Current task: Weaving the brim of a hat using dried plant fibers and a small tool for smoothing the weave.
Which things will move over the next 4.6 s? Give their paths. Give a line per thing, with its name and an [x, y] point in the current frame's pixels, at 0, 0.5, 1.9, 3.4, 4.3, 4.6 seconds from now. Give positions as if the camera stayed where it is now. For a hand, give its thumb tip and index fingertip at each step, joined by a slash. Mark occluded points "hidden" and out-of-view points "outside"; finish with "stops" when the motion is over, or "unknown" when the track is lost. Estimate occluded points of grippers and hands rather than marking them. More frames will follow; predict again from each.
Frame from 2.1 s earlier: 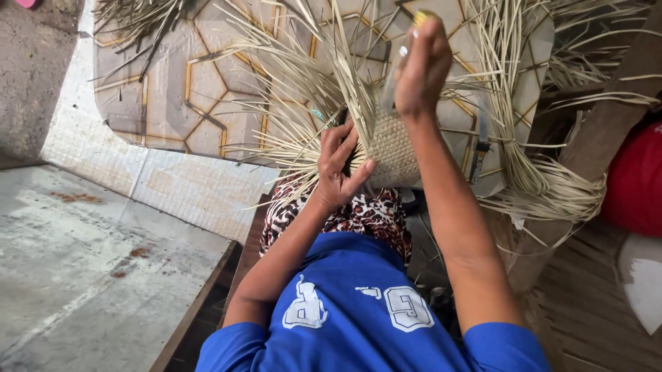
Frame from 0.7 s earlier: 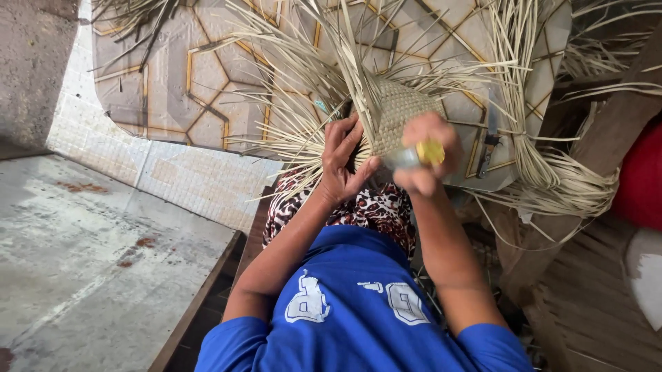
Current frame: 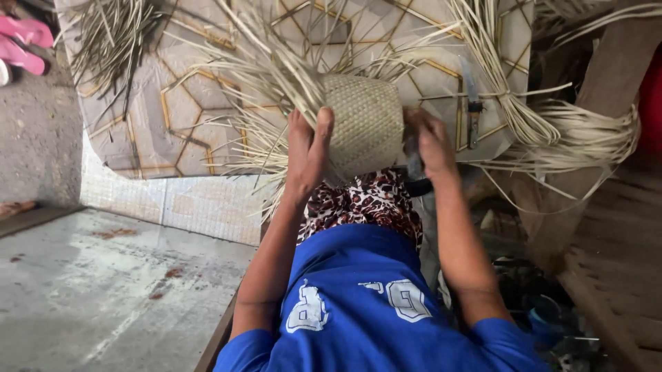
partly woven straw hat: [357, 124] [345, 113] [369, 113] [369, 120] [364, 115] [369, 113]
small glass bottle with gold cap: [413, 150] [393, 142] [407, 89] [388, 53] [383, 93] [400, 139]
left hand: [331, 114]/[322, 96] [324, 114]/[319, 98] [353, 144]/[336, 104] [359, 146]/[344, 113] [353, 143]/[346, 108] [352, 143]/[343, 105]
right hand: [411, 106]/[405, 125] [394, 114]/[382, 108] [429, 79]/[405, 82] [415, 26]/[385, 39] [408, 96]/[383, 92] [430, 167]/[410, 126]

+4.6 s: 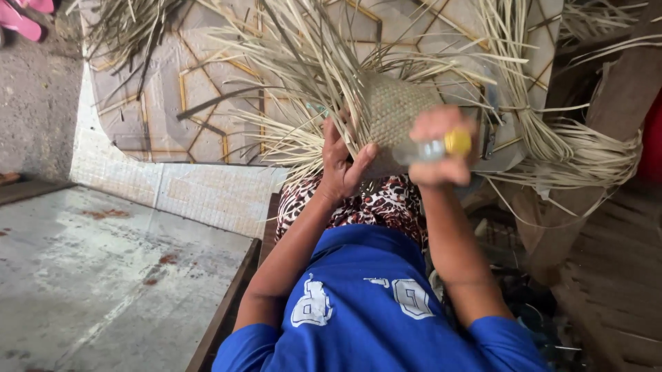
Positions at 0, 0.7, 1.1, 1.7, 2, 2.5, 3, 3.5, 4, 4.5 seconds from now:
partly woven straw hat: [394, 119] [389, 116] [392, 120] [392, 120] [381, 128] [381, 132] [386, 127] [395, 125] stops
small glass bottle with gold cap: [429, 151] [412, 141] [416, 172] [406, 183] [386, 90] [380, 95] [387, 98] [451, 148] [431, 160] [449, 150]
left hand: [374, 148]/[367, 109] [378, 147]/[370, 115] [361, 152]/[365, 112] [355, 155]/[363, 112] [355, 155]/[364, 112] [355, 152]/[370, 115] [353, 150]/[371, 115] [353, 118]/[353, 80] [372, 136]/[352, 100] [382, 150]/[361, 104]
right hand: [460, 183]/[440, 137] [441, 157]/[421, 128] [437, 193]/[414, 154] [414, 217]/[406, 168] [402, 104]/[383, 76] [388, 94]/[373, 78] [378, 84]/[377, 76] [469, 105]/[452, 122] [450, 116]/[420, 122] [473, 114]/[448, 123]

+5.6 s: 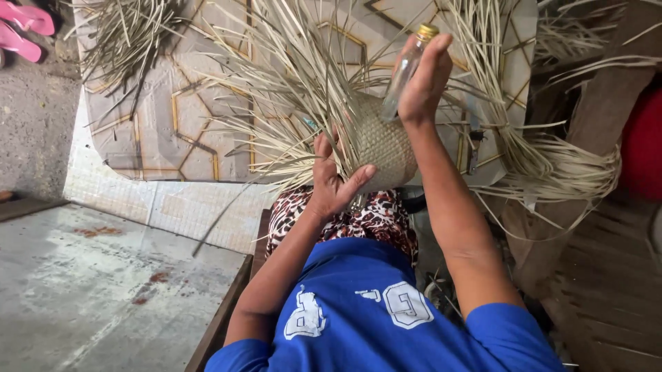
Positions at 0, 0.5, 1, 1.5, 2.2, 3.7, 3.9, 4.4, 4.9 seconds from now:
partly woven straw hat: [381, 139] [374, 143] [370, 141] [372, 140] [373, 144] [388, 145] [380, 141] [381, 138] [391, 64]
small glass bottle with gold cap: [405, 72] [392, 68] [392, 88] [393, 98] [390, 84] [450, 188] [425, 184] [427, 184] [422, 186]
left hand: [373, 171]/[357, 130] [377, 169]/[360, 133] [376, 165]/[361, 137] [375, 167]/[365, 134] [377, 170]/[360, 136] [359, 184]/[328, 89] [377, 210]/[341, 128] [369, 203]/[354, 127] [303, 72]/[301, 69]
right hand: [444, 48]/[401, 54] [433, 38]/[387, 64] [428, 70]/[386, 83] [425, 88]/[400, 84] [422, 58]/[389, 66] [466, 147]/[440, 153] [432, 138]/[417, 161] [428, 134]/[415, 149] unknown

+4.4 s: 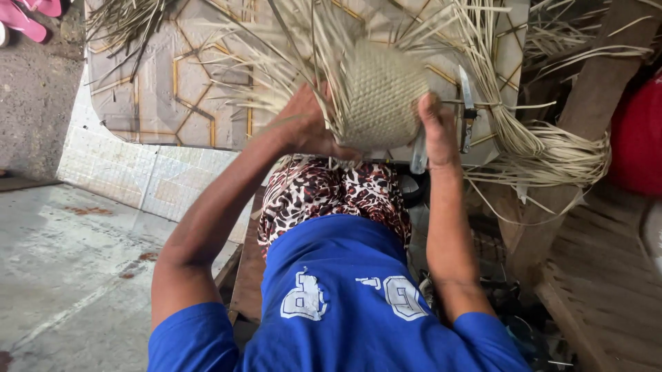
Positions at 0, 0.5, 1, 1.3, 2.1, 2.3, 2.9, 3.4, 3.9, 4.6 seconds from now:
partly woven straw hat: [378, 95] [391, 28] [376, 104] [371, 106] [374, 99] [373, 95] [372, 103] stops
small glass bottle with gold cap: [421, 145] [416, 148] [410, 151] [405, 152] [411, 121] [410, 120] [400, 41] [403, 33] [417, 41] [420, 41]
left hand: [362, 161]/[352, 81] [303, 32]/[302, 28] [335, 140]/[343, 94] [323, 128]/[330, 116] [354, 149]/[319, 49] [359, 138]/[317, 51] [370, 141]/[346, 92] [366, 134]/[342, 90] [369, 135]/[347, 93] [364, 133]/[343, 91]

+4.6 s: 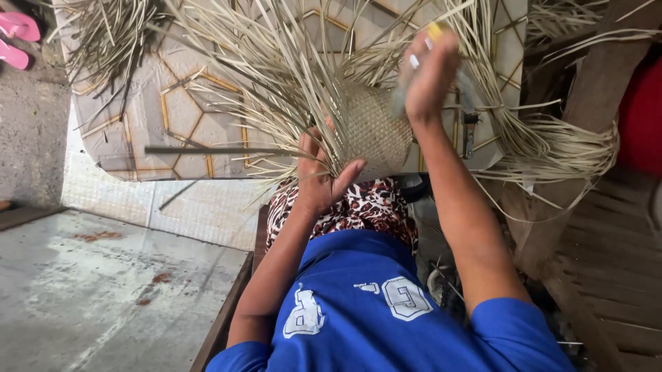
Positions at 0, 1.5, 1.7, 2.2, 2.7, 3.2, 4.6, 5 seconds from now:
partly woven straw hat: [370, 130] [361, 138] [374, 123] [372, 119] [364, 130] [355, 112] [357, 120] [353, 107]
small glass bottle with gold cap: [413, 67] [366, 71] [397, 164] [393, 156] [388, 105] [403, 127] [335, 42] [401, 117]
left hand: [363, 162]/[338, 120] [365, 164]/[338, 120] [366, 172]/[339, 118] [354, 175]/[340, 115] [355, 164]/[331, 115] [338, 123]/[326, 97] [330, 117]/[324, 133] [333, 120]/[332, 111]
right hand: [446, 53]/[412, 56] [391, 58]/[366, 62] [406, 180]/[394, 143] [399, 172]/[392, 140] [412, 103]/[385, 99] [420, 146]/[400, 111] [348, 32]/[339, 34] [423, 111]/[398, 92]

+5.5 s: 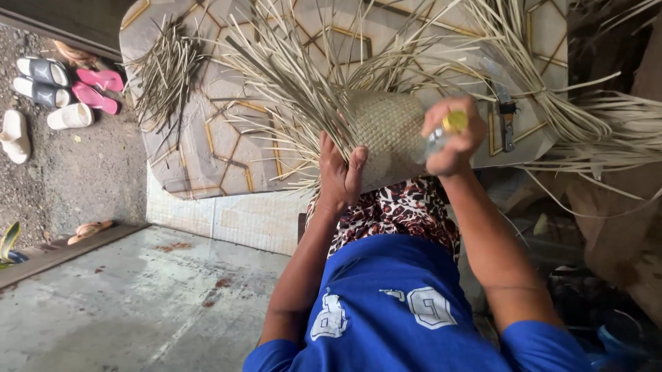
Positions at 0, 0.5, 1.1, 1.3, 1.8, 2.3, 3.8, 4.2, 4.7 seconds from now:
small glass bottle with gold cap: [437, 137] [404, 173] [388, 194] [351, 110] [435, 149] [424, 156] [424, 160] [391, 115] [377, 79]
left hand: [363, 151]/[361, 132] [358, 150]/[361, 138] [352, 152]/[360, 127] [341, 153]/[353, 122] [344, 133]/[319, 91] [351, 138]/[325, 82] [362, 153]/[341, 118] [356, 155]/[353, 125] [357, 158]/[354, 135]
right hand: [459, 144]/[426, 119] [406, 157]/[395, 147] [380, 190]/[379, 174] [356, 99]/[349, 89] [448, 106]/[428, 131] [430, 109]/[416, 144] [422, 164]/[414, 148] [412, 102]/[389, 104] [400, 51]/[385, 82]

